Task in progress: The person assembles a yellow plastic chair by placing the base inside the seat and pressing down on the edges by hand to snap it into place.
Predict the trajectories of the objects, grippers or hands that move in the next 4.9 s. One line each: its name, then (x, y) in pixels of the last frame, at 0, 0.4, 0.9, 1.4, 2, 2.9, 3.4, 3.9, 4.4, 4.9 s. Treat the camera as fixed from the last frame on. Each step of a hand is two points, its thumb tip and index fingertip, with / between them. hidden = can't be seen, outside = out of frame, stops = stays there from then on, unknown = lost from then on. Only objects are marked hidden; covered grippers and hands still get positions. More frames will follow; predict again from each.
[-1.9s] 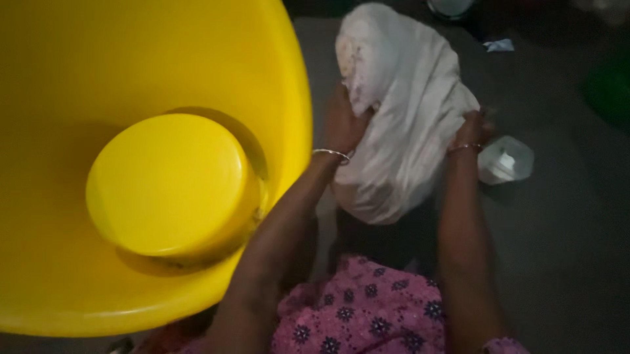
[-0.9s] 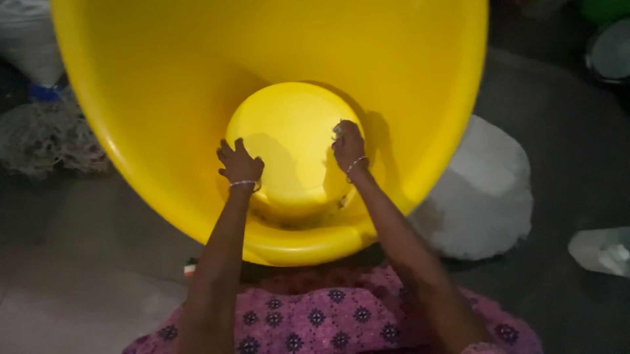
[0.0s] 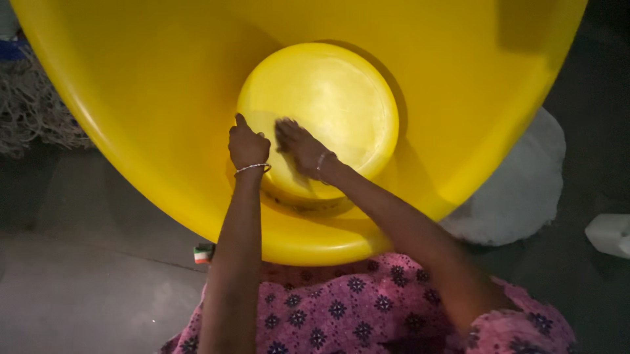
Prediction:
small red cleaning rag: (282, 133) (356, 72) (299, 59) (353, 104) (353, 108) (354, 114) (302, 86) (346, 155) (304, 151) (305, 114)
left hand: (261, 136)/(235, 115) (264, 138)/(238, 113) (262, 136)/(238, 114) (265, 142)/(243, 121) (246, 122)/(228, 113) (267, 140)/(257, 126) (270, 145)/(257, 127) (267, 140)/(254, 124) (265, 138)/(250, 129) (266, 140)/(251, 129)
right hand: (294, 152)/(280, 135) (364, 90)/(357, 80) (306, 77)/(292, 71) (365, 126)/(350, 107) (265, 169)/(255, 162) (365, 129)/(350, 114) (305, 98)/(294, 89) (360, 174)/(346, 159) (316, 164)/(303, 155) (310, 124)/(300, 112)

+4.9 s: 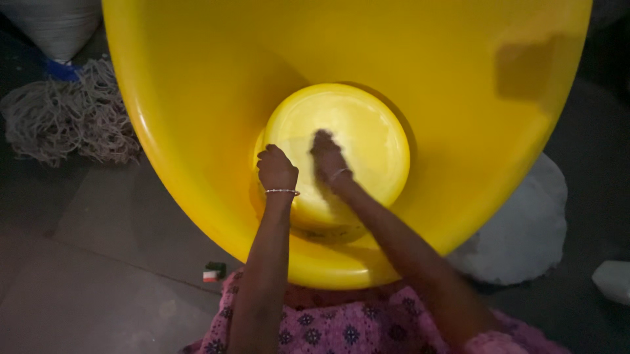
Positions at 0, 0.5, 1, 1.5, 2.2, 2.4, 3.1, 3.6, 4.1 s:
yellow plastic tub chair: (340, 108) (340, 108) (340, 108) (340, 108) (340, 108) (340, 108) (340, 108) (340, 108) (326, 116)
small red cleaning rag: (320, 142) (360, 101) (383, 153) (378, 178) (389, 137) (369, 103) (359, 146) (300, 169) (367, 172)
left hand: (281, 163)/(268, 152) (281, 165)/(266, 150) (276, 163)/(263, 153) (274, 165)/(261, 153) (278, 163)/(263, 151) (279, 164)/(262, 147) (275, 162)/(245, 136) (279, 155)/(248, 130) (361, 260)/(353, 237)
right hand: (324, 151)/(316, 139) (368, 117)/(355, 106) (391, 165)/(381, 155) (380, 192)/(378, 176) (390, 142)/(391, 129) (362, 101)/(364, 96) (365, 160)/(353, 154) (301, 191)/(287, 180) (374, 181)/(369, 176)

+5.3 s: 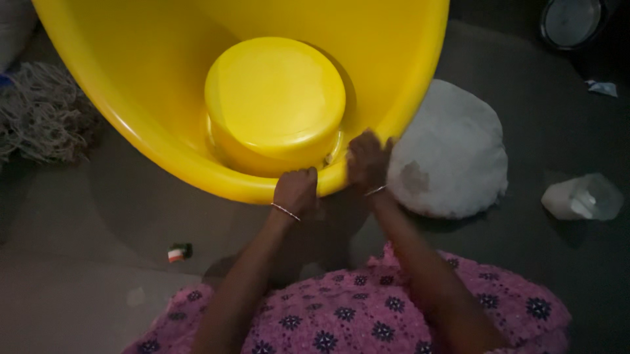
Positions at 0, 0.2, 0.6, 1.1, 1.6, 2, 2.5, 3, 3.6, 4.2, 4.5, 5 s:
yellow plastic tub chair: (261, 64) (259, 65) (266, 64) (263, 68) (262, 61) (260, 54) (265, 48) (267, 46) (260, 51) (272, 50) stops
small red cleaning rag: (354, 150) (326, 167) (373, 130) (382, 116) (329, 167) (378, 117) hidden hidden hidden hidden (393, 89) (332, 148)
left hand: (316, 197)/(308, 182) (315, 185)/(310, 177) (319, 198)/(311, 179) (315, 199)/(308, 178) (315, 198)/(308, 178) (318, 195)/(309, 178) (250, 197)/(224, 169) (299, 194)/(282, 158) (297, 182)/(284, 160) (319, 188)/(302, 162) stops
right hand: (348, 152)/(350, 142) (320, 182)/(321, 174) (367, 145)/(368, 129) (387, 127)/(380, 123) (332, 193)/(324, 173) (389, 141)/(374, 121) (329, 175)/(324, 157) (325, 180)/(320, 150) (293, 178)/(292, 156) (323, 171)/(321, 162) (399, 96)/(389, 94) (341, 166)/(332, 155)

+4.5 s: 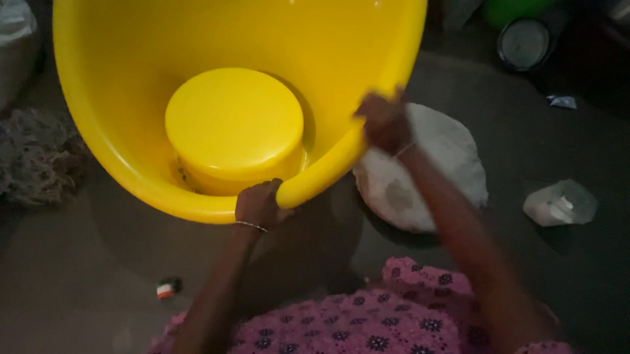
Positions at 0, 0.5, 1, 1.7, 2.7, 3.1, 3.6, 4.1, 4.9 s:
yellow plastic tub chair: (236, 84) (238, 85) (237, 83) (241, 79) (250, 76) (254, 73) (257, 69) stops
small red cleaning rag: (362, 111) (310, 172) hidden hidden (363, 113) (319, 143) (382, 68) (354, 110) (390, 62)
left hand: (299, 211)/(280, 185) (299, 211)/(281, 188) (297, 211)/(282, 185) (300, 211)/(280, 189) (259, 220)/(246, 190) (283, 200)/(262, 156) (334, 182)/(319, 138) (331, 181)/(322, 138) (329, 183)/(321, 139)
right hand: (369, 117)/(359, 117) (321, 188)/(310, 179) (324, 173)/(319, 166) (332, 165)/(325, 161) (366, 121)/(363, 109) (321, 150)/(323, 143) (380, 79)/(375, 68) (360, 118)/(353, 115) (385, 75)/(378, 70)

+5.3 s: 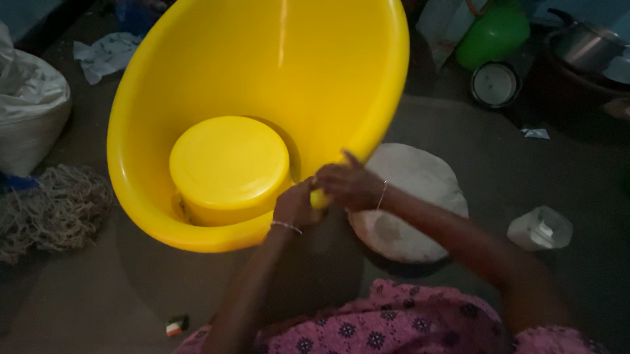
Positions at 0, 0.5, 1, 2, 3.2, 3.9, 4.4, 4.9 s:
yellow plastic tub chair: (256, 116) (263, 111) (268, 106) (267, 115) stops
small red cleaning rag: (319, 181) (385, 92) (379, 105) (363, 137) (384, 102) (373, 117) (413, 46) (370, 104)
left hand: (326, 215)/(313, 180) (317, 215)/(312, 183) (249, 227)/(246, 192) (324, 194)/(312, 160) (325, 193)/(318, 164) (324, 196)/(316, 162) (327, 197)/(318, 161) (231, 223)/(230, 170)
right hand: (331, 192)/(324, 185) (392, 108)/(382, 88) (348, 155)/(341, 140) (348, 172)/(360, 132) (383, 96)/(400, 76) (354, 131)/(391, 97) (400, 55)/(413, 40) (346, 110)/(397, 85)

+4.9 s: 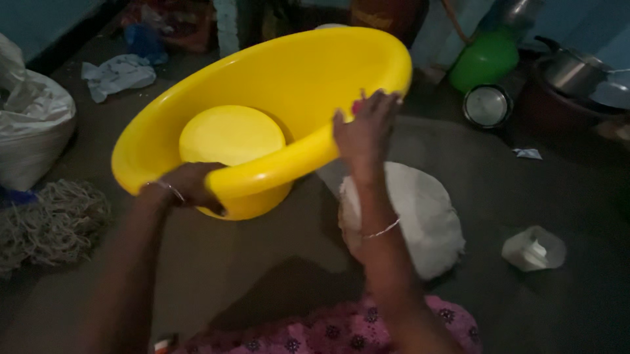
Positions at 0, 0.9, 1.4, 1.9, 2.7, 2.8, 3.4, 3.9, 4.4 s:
yellow plastic tub chair: (263, 113) (251, 119) (253, 119) (257, 121) (255, 126) stops
small red cleaning rag: (358, 106) (361, 100) (377, 76) (382, 80) (369, 99) (354, 105) (381, 103) hidden hidden
left hand: (226, 216)/(227, 168) (350, 150)/(337, 111) (348, 151)/(339, 123) (340, 157)/(333, 126) (296, 176)/(293, 132) (293, 175)/(290, 130) (294, 174)/(290, 129) (282, 180)/(286, 129) (280, 174)/(280, 126)
right hand: (335, 112)/(383, 89) (369, 109)/(358, 103) (386, 77)/(376, 76) (394, 80)/(380, 75) (382, 98)/(366, 91) (366, 105)/(351, 100) (360, 101)/(360, 95) (287, 140)/(293, 135) (352, 105)/(345, 103)

